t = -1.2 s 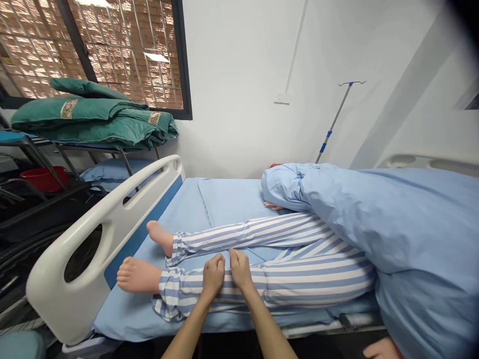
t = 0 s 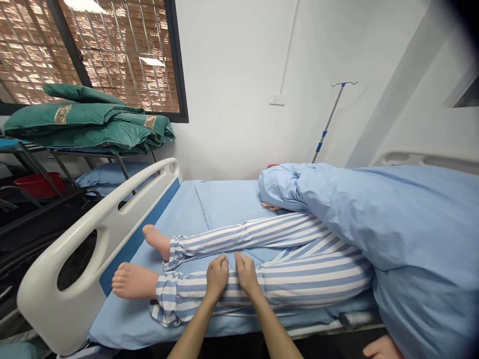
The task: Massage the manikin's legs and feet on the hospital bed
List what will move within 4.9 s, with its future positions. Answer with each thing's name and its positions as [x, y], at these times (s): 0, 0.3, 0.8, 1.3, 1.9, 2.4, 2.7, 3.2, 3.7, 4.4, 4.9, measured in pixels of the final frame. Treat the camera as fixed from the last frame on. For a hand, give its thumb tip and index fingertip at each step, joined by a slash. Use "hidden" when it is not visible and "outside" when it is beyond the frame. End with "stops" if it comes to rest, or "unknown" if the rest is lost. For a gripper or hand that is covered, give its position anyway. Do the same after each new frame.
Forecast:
left hand: [225, 261]/[226, 268] [230, 252]/[231, 259] [233, 264]/[234, 271] [233, 263]/[235, 270] [238, 261]/[240, 269] [239, 261]/[240, 268] [246, 247]/[247, 252] [246, 258]/[247, 266] [247, 254]/[249, 262] [255, 258]/[256, 266] [255, 254]/[257, 261]
right hand: [238, 251]/[239, 266] [239, 252]/[238, 265] [239, 251]/[239, 265] [242, 252]/[242, 266] [245, 250]/[245, 263] [250, 252]/[249, 265] [252, 251]/[248, 263] [256, 244]/[254, 258] [262, 249]/[261, 263] [272, 240]/[271, 255] [268, 253]/[266, 266]

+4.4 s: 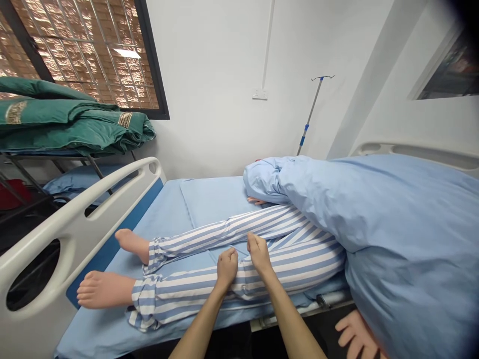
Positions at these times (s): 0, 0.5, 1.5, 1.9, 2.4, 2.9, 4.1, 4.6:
left hand: [234, 253]/[236, 261] [234, 249]/[235, 256] [237, 255]/[237, 263] [242, 249]/[241, 256] [241, 250]/[243, 258] [242, 252]/[246, 258] [248, 241]/[249, 247] [250, 251]/[253, 258]
right hand: [249, 234]/[248, 249] [246, 247]/[245, 260] [242, 249]/[242, 262] [247, 247]/[244, 259] [246, 244]/[246, 256] [247, 231]/[247, 245] [255, 239]/[252, 251] [261, 239]/[258, 251]

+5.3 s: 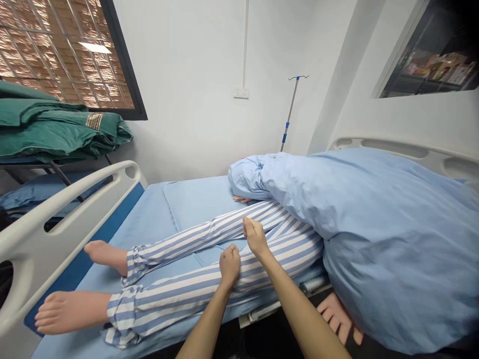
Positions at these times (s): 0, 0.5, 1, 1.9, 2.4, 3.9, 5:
left hand: [235, 250]/[236, 258] [238, 234]/[240, 239] [243, 246]/[247, 253] [255, 240]/[258, 247] [256, 245]/[258, 252] [274, 238]/[279, 244] [264, 235]/[270, 237]
right hand: [247, 220]/[246, 235] [250, 236]/[250, 248] [252, 230]/[253, 244] [262, 232]/[262, 245] [269, 224]/[270, 238] [278, 229]/[279, 241] [288, 225]/[291, 237]

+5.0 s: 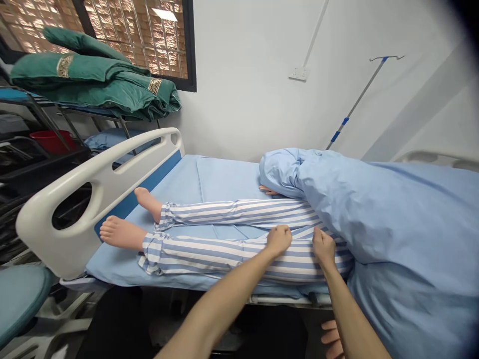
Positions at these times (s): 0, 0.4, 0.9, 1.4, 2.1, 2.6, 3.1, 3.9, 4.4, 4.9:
left hand: [287, 232]/[292, 237] [176, 223]/[179, 228] [168, 227]/[173, 230] [169, 219]/[173, 226] [176, 229]/[180, 234] [180, 221]/[182, 226] [183, 226]/[184, 232] [190, 229]/[190, 236] [192, 231]/[191, 239] [197, 225]/[197, 230]
right hand: [316, 232]/[316, 245] [317, 233]/[315, 243] [188, 218]/[185, 230] [177, 223]/[172, 234] [181, 225]/[178, 236] [187, 224]/[182, 233] [189, 217]/[186, 230] [195, 226]/[189, 236] [194, 230]/[192, 241] [204, 230]/[200, 240]

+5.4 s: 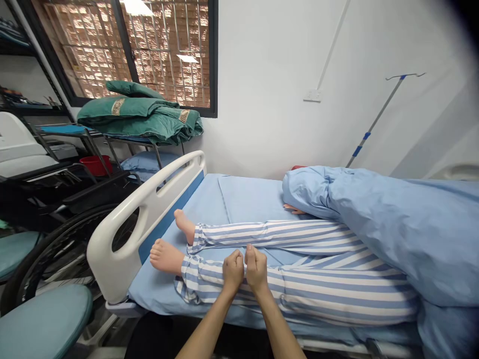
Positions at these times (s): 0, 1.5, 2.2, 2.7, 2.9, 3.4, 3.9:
left hand: [240, 256]/[240, 265] [244, 255]/[244, 263] [245, 254]/[246, 262] [250, 250]/[251, 256] [258, 252]/[259, 260] [259, 256]/[260, 264] [266, 252]/[267, 258]
right hand: [248, 249]/[248, 263] [249, 254]/[245, 264] [255, 250]/[253, 263] [263, 251]/[260, 264] [266, 252]/[261, 263] [275, 245]/[270, 258] [277, 251]/[270, 263]

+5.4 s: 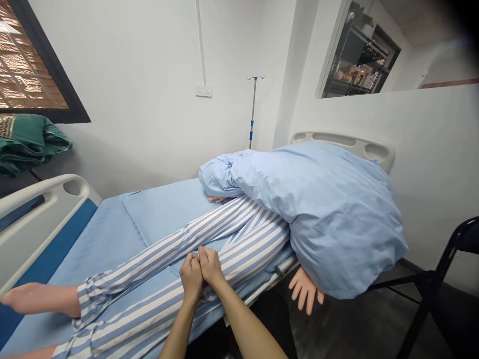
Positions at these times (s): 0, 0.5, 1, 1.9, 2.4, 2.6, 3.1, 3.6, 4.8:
left hand: [196, 258]/[199, 264] [201, 259]/[204, 266] [207, 251]/[207, 256] [214, 250]/[216, 256] [223, 245]/[225, 252] [224, 247]/[227, 253] [228, 239]/[227, 244] [231, 245]/[234, 251] [236, 239]/[239, 244]
right hand: [203, 247]/[200, 262] [209, 245]/[209, 259] [215, 244]/[213, 258] [223, 242]/[221, 254] [228, 239]/[225, 251] [230, 231]/[228, 246] [234, 235]/[229, 245] [238, 231]/[236, 244] [241, 227]/[241, 238]

